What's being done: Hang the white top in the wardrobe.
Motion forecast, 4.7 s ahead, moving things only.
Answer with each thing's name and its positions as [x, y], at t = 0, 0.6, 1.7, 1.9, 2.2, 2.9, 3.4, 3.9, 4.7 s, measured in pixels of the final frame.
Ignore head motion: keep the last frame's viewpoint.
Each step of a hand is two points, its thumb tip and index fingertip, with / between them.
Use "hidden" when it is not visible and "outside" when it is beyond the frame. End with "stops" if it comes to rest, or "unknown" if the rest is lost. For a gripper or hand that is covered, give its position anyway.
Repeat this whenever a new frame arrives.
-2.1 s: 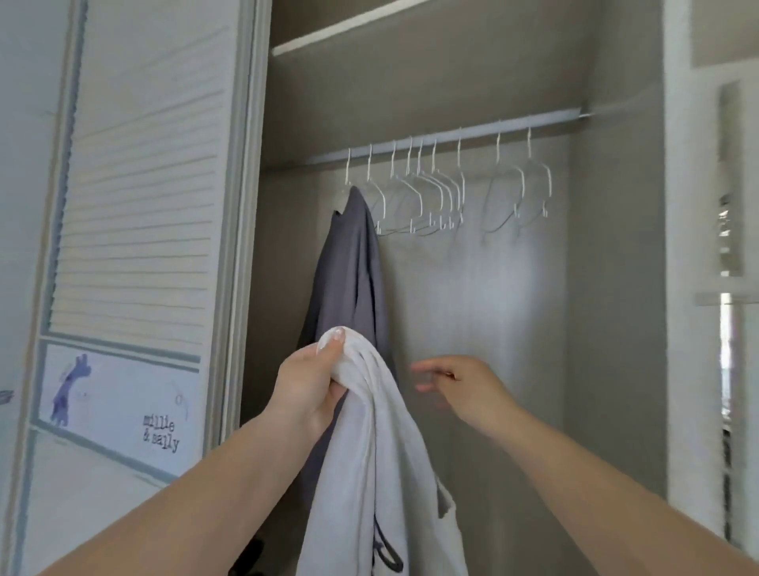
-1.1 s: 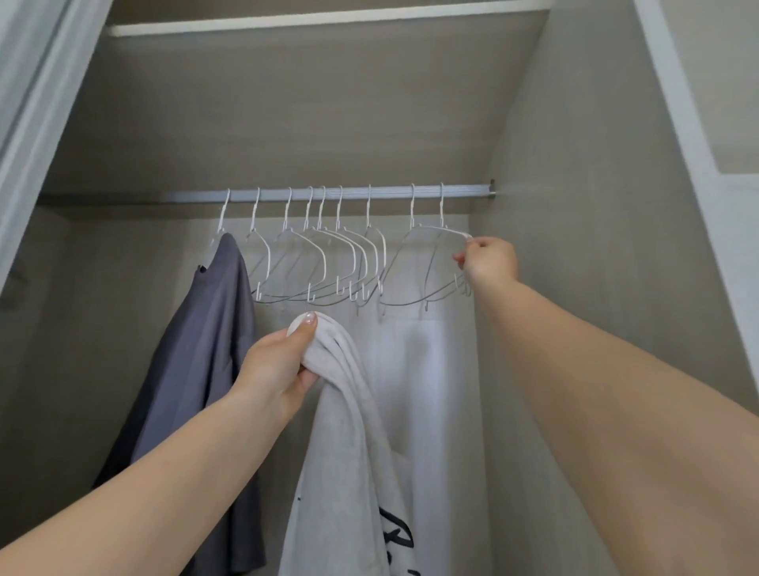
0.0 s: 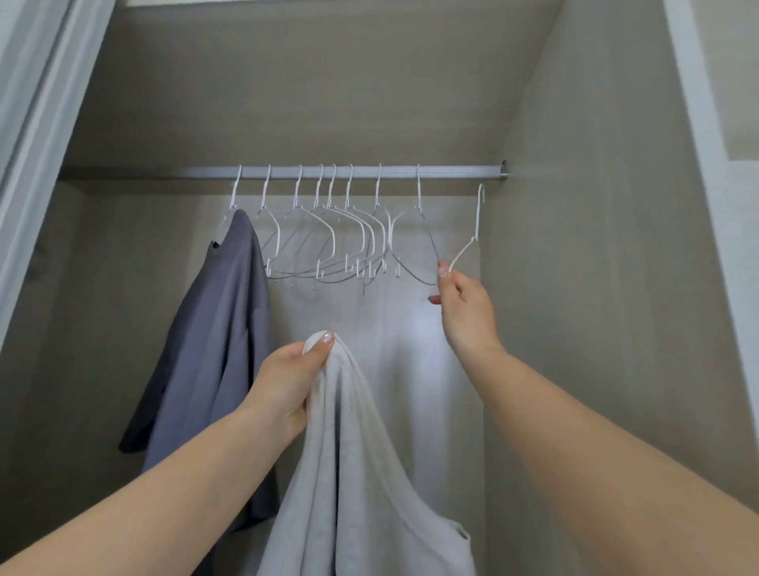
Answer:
white top with black lettering: [353, 475] outside hidden hidden hidden hidden hidden hidden hidden
white wire hanger: [465, 259] [309, 566] outside outside outside outside outside outside outside
left hand: [330, 336]/[339, 351] [226, 508]/[235, 520] outside outside outside outside outside outside outside
right hand: [445, 268]/[435, 266] [528, 559]/outside [678, 537]/outside [612, 569]/outside outside outside unknown

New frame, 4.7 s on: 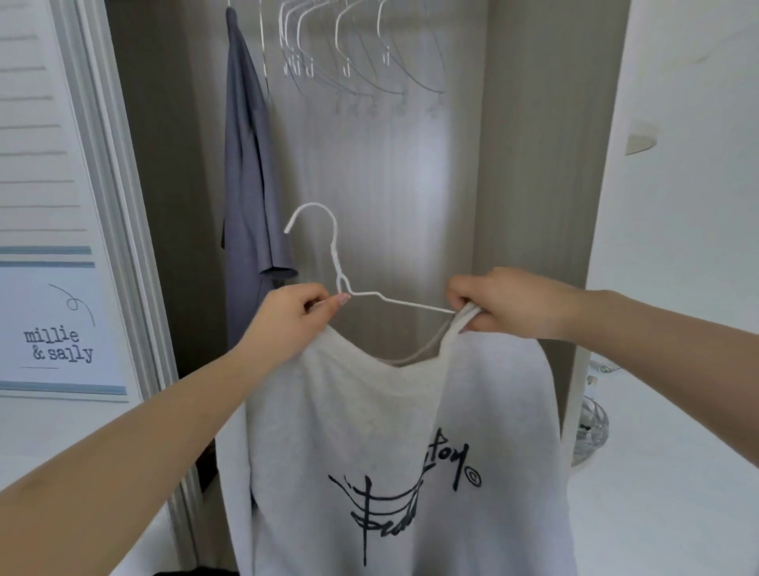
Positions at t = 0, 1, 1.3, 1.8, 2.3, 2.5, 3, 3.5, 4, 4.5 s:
white top with black lettering: [397, 451] [382, 444] [380, 434] [366, 386] [359, 350] [328, 344] [293, 253] [238, 212] [215, 191] [215, 197]
white wire hanger: [356, 327] [384, 290] [374, 285] [325, 252] [325, 226] [319, 215] [286, 163] [239, 139] [195, 159] [202, 154]
left hand: [340, 294]/[322, 315] [303, 280]/[310, 280] [295, 280]/[306, 287] [264, 249]/[278, 253] [310, 215]/[319, 217] [310, 198]/[327, 207] [267, 129]/[284, 142] [207, 77]/[212, 99] [170, 58]/[176, 68] [162, 7]/[168, 21]
right hand: [458, 325]/[470, 315] [468, 301]/[455, 305] [474, 302]/[474, 307] [441, 290]/[430, 283] [335, 244]/[337, 249] [301, 232]/[302, 237] [272, 188]/[270, 180] [218, 174]/[223, 159] [174, 211]/[178, 198] [184, 195]/[183, 183]

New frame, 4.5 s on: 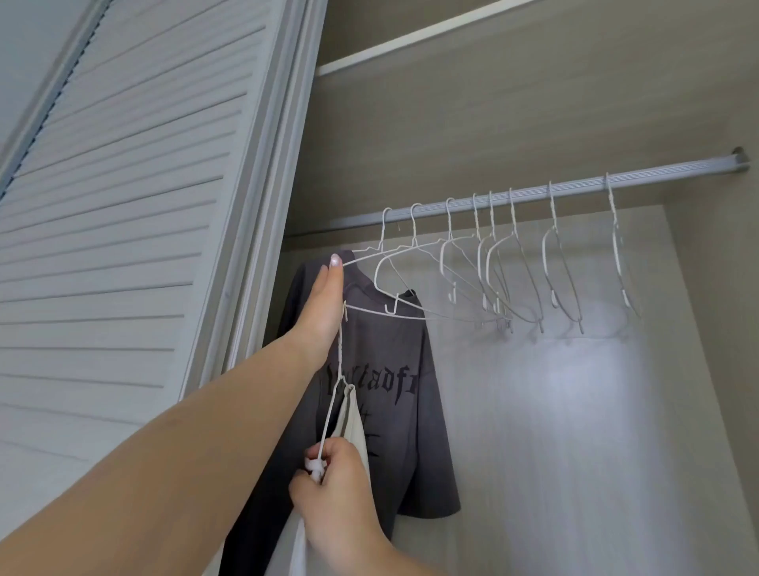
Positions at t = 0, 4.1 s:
white top with black lettering: [338, 481] [356, 385]
white wire hanger: [336, 410] [389, 261]
left hand: [337, 249]/[335, 262] [399, 280]/[393, 237]
right hand: [295, 474]/[299, 458] [385, 292]/[410, 266]

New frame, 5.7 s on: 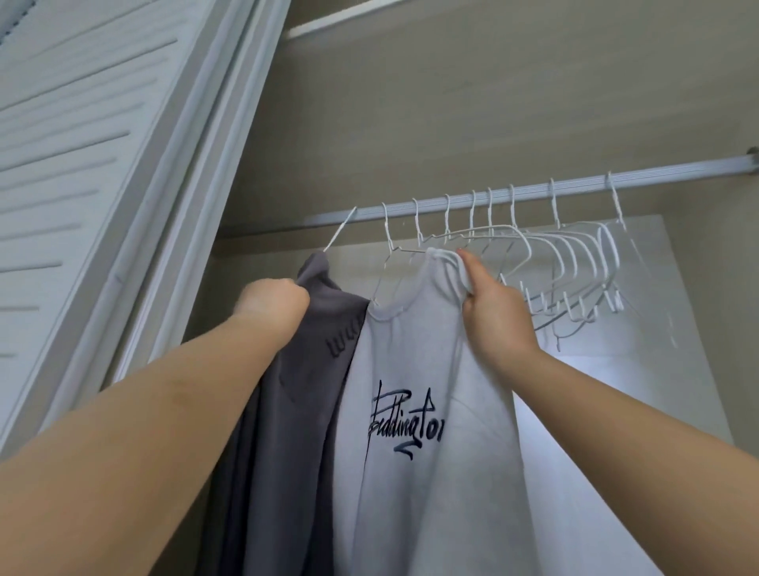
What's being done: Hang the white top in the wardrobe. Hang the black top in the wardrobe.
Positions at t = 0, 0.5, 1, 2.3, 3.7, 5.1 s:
white top with black lettering: [427, 428] [439, 427] [398, 437] [346, 567] hidden hidden
white wire hanger: [397, 267] [399, 261] [377, 272] [347, 272] hidden hidden
purple-grey T-shirt on a hanger: [291, 422] [270, 428] [298, 439] [264, 553] hidden hidden
left hand: [274, 318]/[286, 306] [258, 296]/[265, 287] [302, 276]/[303, 262] [314, 344]/[288, 296] unknown
right hand: [486, 302]/[460, 244] [487, 279]/[463, 225] [401, 317]/[400, 258] [329, 355]/[360, 305] unknown

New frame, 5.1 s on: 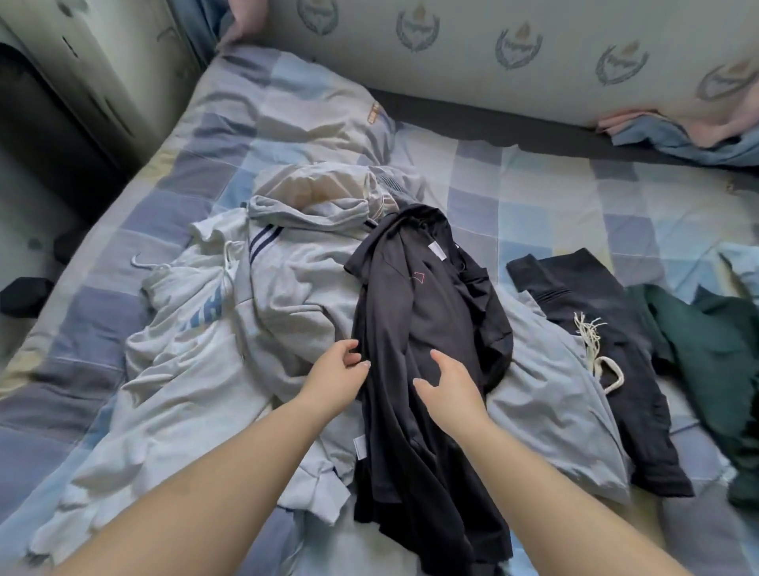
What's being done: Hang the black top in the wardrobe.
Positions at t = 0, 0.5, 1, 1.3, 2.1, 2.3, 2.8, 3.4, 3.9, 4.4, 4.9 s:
black top with small pink logo: [425, 410] [423, 403] [422, 417] [416, 442] [376, 556] [361, 567] outside hidden hidden hidden hidden
left hand: [367, 360]/[358, 340] [383, 353]/[372, 325] [395, 454]/[411, 439] [384, 409]/[403, 403] unknown
right hand: [417, 375]/[434, 345] [394, 354]/[401, 342] [418, 371]/[409, 356] [447, 524]/[427, 459] outside unknown

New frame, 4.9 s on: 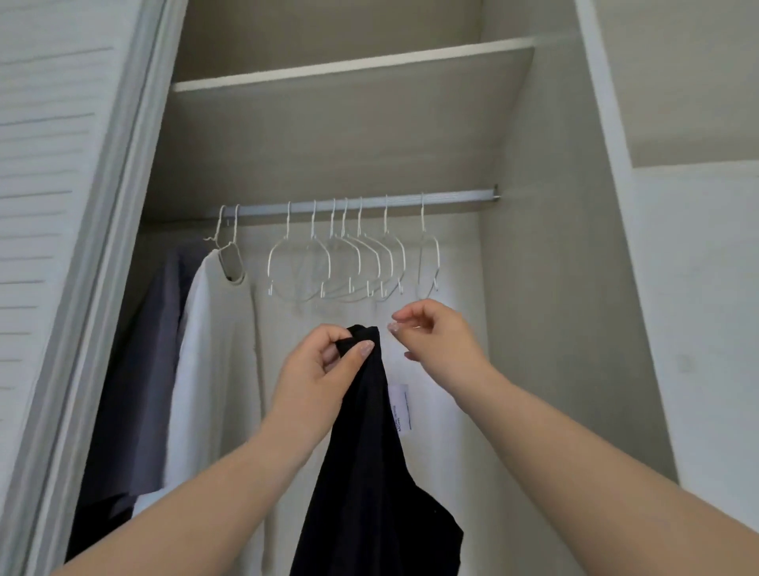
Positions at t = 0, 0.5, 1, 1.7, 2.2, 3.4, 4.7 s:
black top with small pink logo: [368, 475] [387, 403] [383, 396] outside outside outside outside
white wire hanger: [428, 261] [427, 262] [428, 233] [434, 421] outside [338, 515] outside
left hand: [369, 343]/[364, 349] [375, 308]/[374, 311] [379, 320]/[378, 324] [332, 432]/[327, 440] outside [238, 563]/outside outside
right hand: [391, 320]/[395, 317] [423, 242]/[440, 255] [451, 232]/[437, 248] [509, 415]/[492, 436] outside outside outside

